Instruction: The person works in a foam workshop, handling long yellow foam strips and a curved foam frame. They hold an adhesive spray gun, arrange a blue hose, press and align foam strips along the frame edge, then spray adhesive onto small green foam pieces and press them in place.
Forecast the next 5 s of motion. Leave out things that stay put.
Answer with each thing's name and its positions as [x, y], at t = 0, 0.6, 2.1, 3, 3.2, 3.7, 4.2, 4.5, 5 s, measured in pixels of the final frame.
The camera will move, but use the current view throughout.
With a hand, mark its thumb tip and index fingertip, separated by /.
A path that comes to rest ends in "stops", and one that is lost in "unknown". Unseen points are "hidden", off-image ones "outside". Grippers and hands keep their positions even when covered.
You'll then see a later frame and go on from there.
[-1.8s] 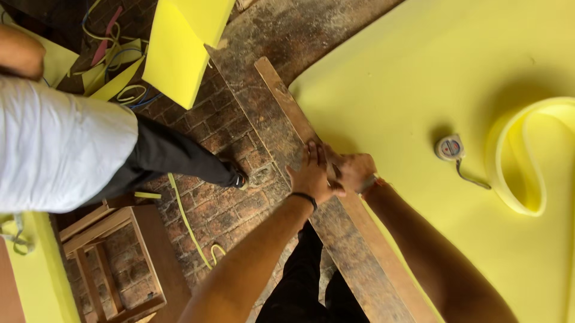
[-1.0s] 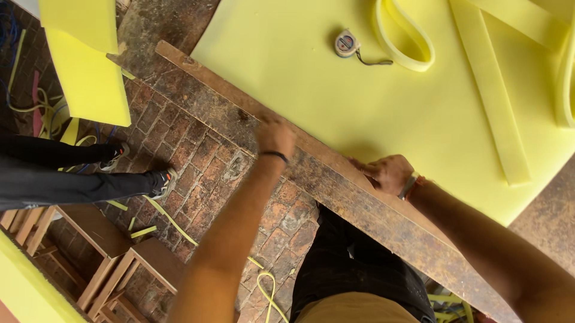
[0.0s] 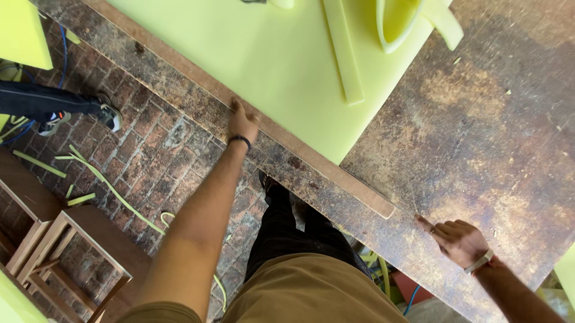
long wooden straightedge: [230, 99] [228, 98] [270, 46] stops
steel cutting blade: [425, 224] [308, 137] [305, 86] [189, 61] [156, 34] stops
thin yellow foam strip: hidden [194, 86] [335, 16] [239, 18] stops
left hand: [258, 108]/[230, 87] [222, 104]/[242, 107] [243, 137]/[235, 118] [145, 125]/[143, 115] [125, 119]/[121, 108] [79, 94]/[78, 86] [51, 44]/[48, 33] [37, 18]/[36, 7] outside
right hand: [435, 229]/[414, 212] [345, 166]/[342, 166] [327, 131]/[323, 129] [222, 78]/[232, 64] [188, 86]/[192, 80] [125, 46]/[123, 37] [105, 4]/[108, 6] outside [116, 14]/[121, 16]

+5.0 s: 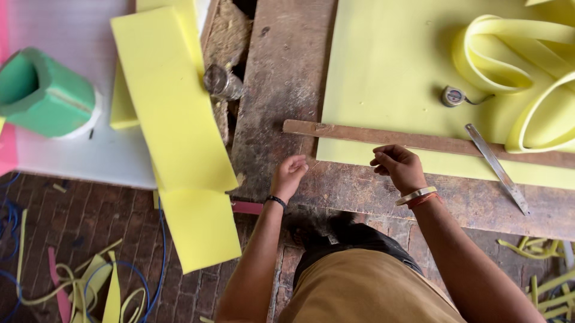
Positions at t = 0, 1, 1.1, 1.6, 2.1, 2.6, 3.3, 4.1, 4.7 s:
short yellow foam panel: [172, 100] [159, 95] [141, 88] [73, 19] [86, 6] [86, 6] [86, 6] hidden hidden
long yellow foam panel: [199, 224] [201, 211] [171, 212] [98, 128] [91, 97] [118, 84] [111, 53] hidden hidden
adhesive spray gun: [223, 83] [223, 83] [223, 83] [223, 83] [211, 74] [209, 69] [124, 98] outside outside
blue air hose: [163, 256] [163, 256] [163, 256] [163, 256] [163, 256] [163, 256] [153, 222] outside outside
left hand: [309, 163]/[307, 153] [189, 155]/[176, 161] [175, 145]/[147, 141] [99, 54]/[59, 39] [112, 104]/[74, 78] [113, 149]/[92, 124] [125, 148]/[122, 130] [23, 259]/[35, 252] outside
right hand: [379, 153]/[376, 152] [258, 136]/[257, 138] [250, 136]/[249, 138] [262, 134]/[262, 136] [230, 101]/[238, 70] [213, 88]/[220, 54] [158, 123]/[152, 81] outside outside

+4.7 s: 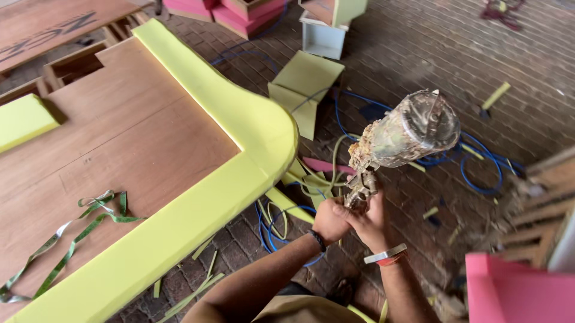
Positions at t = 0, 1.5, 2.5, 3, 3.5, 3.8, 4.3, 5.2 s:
adhesive spray gun: [391, 144] outside outside outside outside [162, 4] outside outside
blue air hose: [301, 260] [286, 108] [274, 100] [265, 95] [246, 89] [245, 87] [241, 85] [238, 82]
left hand: [362, 210]/[354, 208] [277, 76]/[273, 89] [244, 71]/[239, 80] [235, 67]/[232, 74] [225, 54]/[224, 61] [226, 48]/[224, 56] [223, 46]/[222, 51] [220, 45]/[219, 51]
right hand: [341, 205]/[362, 168] outside/[241, 0] [216, 7]/[211, 6] [207, 7]/[203, 8] [182, 17]/[182, 19] [178, 21]/[179, 23] [176, 15]/[173, 15] [172, 6]/[167, 6]

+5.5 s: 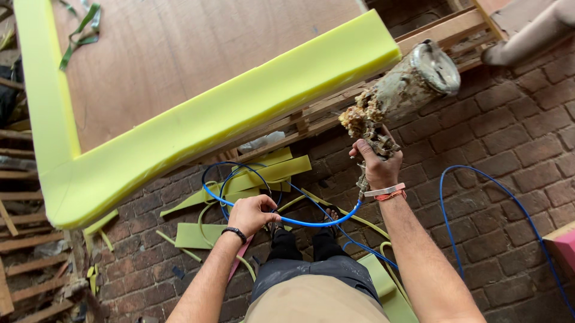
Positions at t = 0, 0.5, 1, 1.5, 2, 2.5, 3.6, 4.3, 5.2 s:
adhesive spray gun: [394, 100] [371, 104] [341, 109] [321, 120] [278, 143] [282, 146] [181, 177] [219, 168] [166, 173]
blue air hose: [310, 224] [306, 230] [295, 234] [278, 244] [252, 259] [247, 259] [204, 279] [216, 275] [196, 282]
left hand: [280, 219]/[272, 207] [276, 229]/[269, 220] [264, 237]/[255, 226] [247, 245]/[240, 234] [225, 257]/[220, 246] [217, 253]/[213, 241] [174, 281]/[168, 269] [189, 276]/[183, 264] [167, 291]/[158, 283]
right hand: [361, 139]/[364, 126] [344, 144]/[348, 132] [321, 149]/[325, 137] [300, 160]/[303, 147] [262, 182]/[265, 170] [265, 182]/[267, 173] [180, 219]/[181, 208] [212, 205]/[214, 198] [167, 213]/[166, 204]

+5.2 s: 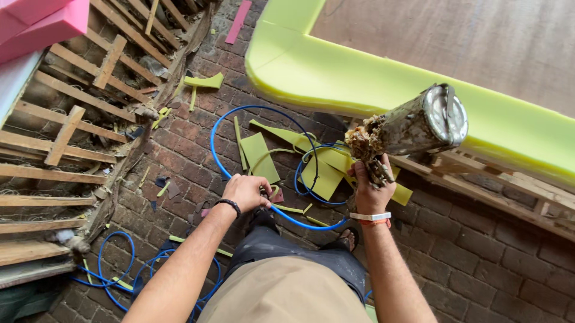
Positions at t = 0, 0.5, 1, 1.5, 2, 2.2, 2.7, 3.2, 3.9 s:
adhesive spray gun: [400, 133] [351, 145] [347, 162] [357, 174] [389, 182] [370, 171] [353, 172] [386, 252] [519, 276]
blue air hose: [296, 223] [251, 209] [246, 216] [245, 215] [260, 218] [253, 215] [240, 209] [254, 237] [319, 249]
left hand: [270, 207]/[266, 193] [232, 192]/[234, 177] [229, 192]/[235, 177] [230, 193]/[235, 179] [246, 195]/[251, 180] [239, 191]/[244, 177] [227, 184]/[234, 171] [247, 212]/[258, 200] [306, 222]/[312, 207]
right hand: [359, 162]/[365, 154] [311, 166]/[320, 162] [304, 180]/[315, 175] [313, 186]/[322, 182] [339, 194]/[351, 187] [323, 186]/[335, 177] [307, 185]/[319, 176] [332, 249]/[347, 243] [441, 265]/[459, 260]

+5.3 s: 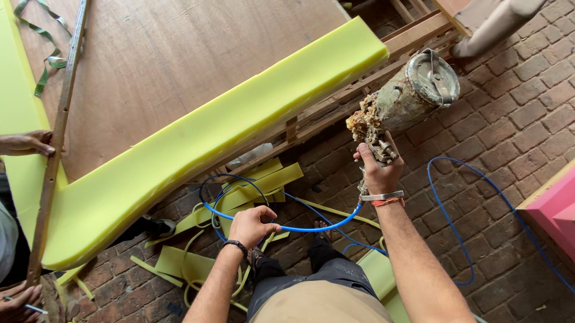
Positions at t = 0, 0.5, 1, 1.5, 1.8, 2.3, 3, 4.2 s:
adhesive spray gun: [394, 106] [463, 78] [526, 111] outside outside [556, 108] outside [425, 116]
blue air hose: [305, 230] [347, 208] [376, 233] [402, 249] [408, 248] [395, 237] [387, 189] [358, 248]
left hand: [280, 230]/[271, 217] [317, 208]/[309, 200] [349, 227]/[343, 213] [376, 239]/[371, 224] [381, 240]/[375, 225] [363, 227]/[354, 217] [355, 194]/[347, 189] [320, 251]/[310, 236]
right hand: [363, 143]/[367, 131] [424, 113]/[430, 102] [486, 156]/[467, 139] [572, 221]/[555, 176] outside/[555, 175] [499, 148]/[499, 137] [504, 52]/[501, 47] [418, 171]/[390, 161]

